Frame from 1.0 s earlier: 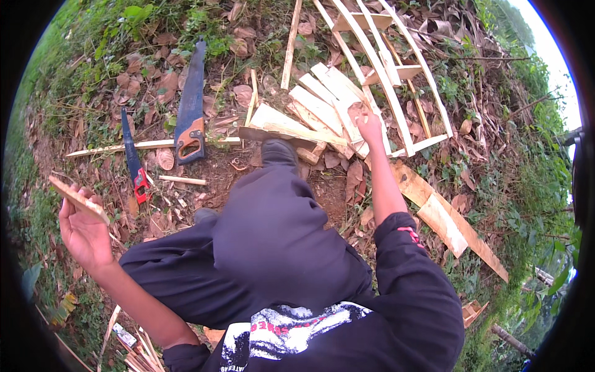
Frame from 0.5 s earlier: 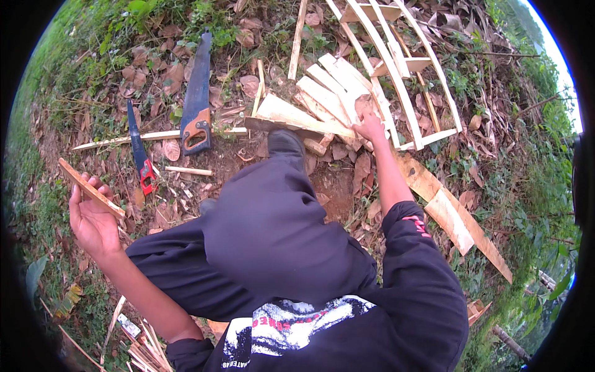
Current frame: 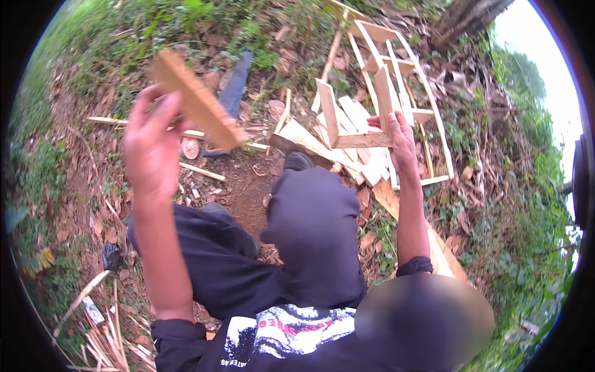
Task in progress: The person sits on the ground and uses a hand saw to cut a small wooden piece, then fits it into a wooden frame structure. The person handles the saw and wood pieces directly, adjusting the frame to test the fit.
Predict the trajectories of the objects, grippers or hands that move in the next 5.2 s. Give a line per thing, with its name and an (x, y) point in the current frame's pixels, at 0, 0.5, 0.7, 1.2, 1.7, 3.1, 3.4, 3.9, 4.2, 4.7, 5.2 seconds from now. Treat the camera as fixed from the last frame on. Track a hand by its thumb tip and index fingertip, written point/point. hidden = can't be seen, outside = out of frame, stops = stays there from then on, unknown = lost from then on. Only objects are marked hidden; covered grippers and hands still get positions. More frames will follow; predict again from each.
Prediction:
short flat wooden piece: (199, 100) (306, 73) (309, 73) (329, 75) (336, 79) (334, 84) (321, 83) (240, 79) (259, 90) stops
small U-shaped wooden frame: (358, 138) (302, 157) (291, 159) (301, 161) (303, 160) (304, 161) (298, 161) (357, 151) (357, 151) (353, 154) (351, 157)
left hand: (169, 100)/(165, 85) (287, 64)/(281, 55) (295, 63)/(285, 50) (315, 65)/(300, 38) (316, 68)/(307, 38) (318, 65)/(305, 39) (297, 58)/(283, 36) (240, 56)/(240, 31) (264, 68)/(263, 48) stops
right hand: (389, 114)/(379, 112) (343, 79)/(323, 65) (339, 86)/(331, 50) (352, 94)/(347, 56) (357, 93)/(358, 52) (354, 101)/(353, 58) (350, 99)/(345, 57) (362, 76)/(348, 53) (359, 78)/(343, 57) (358, 82)/(342, 59) (357, 87)/(342, 61)

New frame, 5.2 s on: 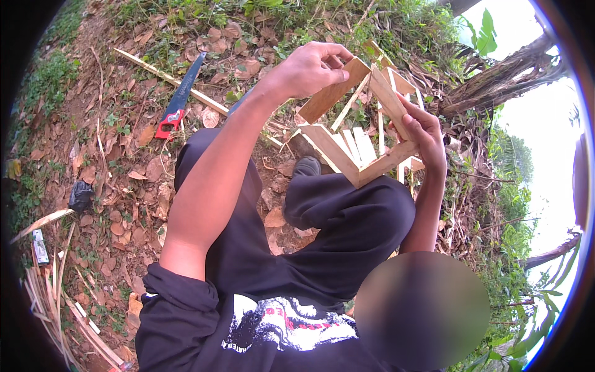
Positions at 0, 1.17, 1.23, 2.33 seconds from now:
short flat wooden piece: (334, 90) (309, 82) (311, 82) (254, 78)
small U-shaped wooden frame: (386, 163) (367, 173) stops
dark-bladed machete: hidden (328, 142) (328, 142) (352, 158)
left hand: (349, 77)/(350, 62) (301, 86)/(305, 72) (303, 88)/(308, 74) (242, 65)/(240, 48)
right hand: (404, 116)/(396, 96) (360, 177)/(363, 167) (346, 178)/(348, 166) (338, 198)/(347, 190)

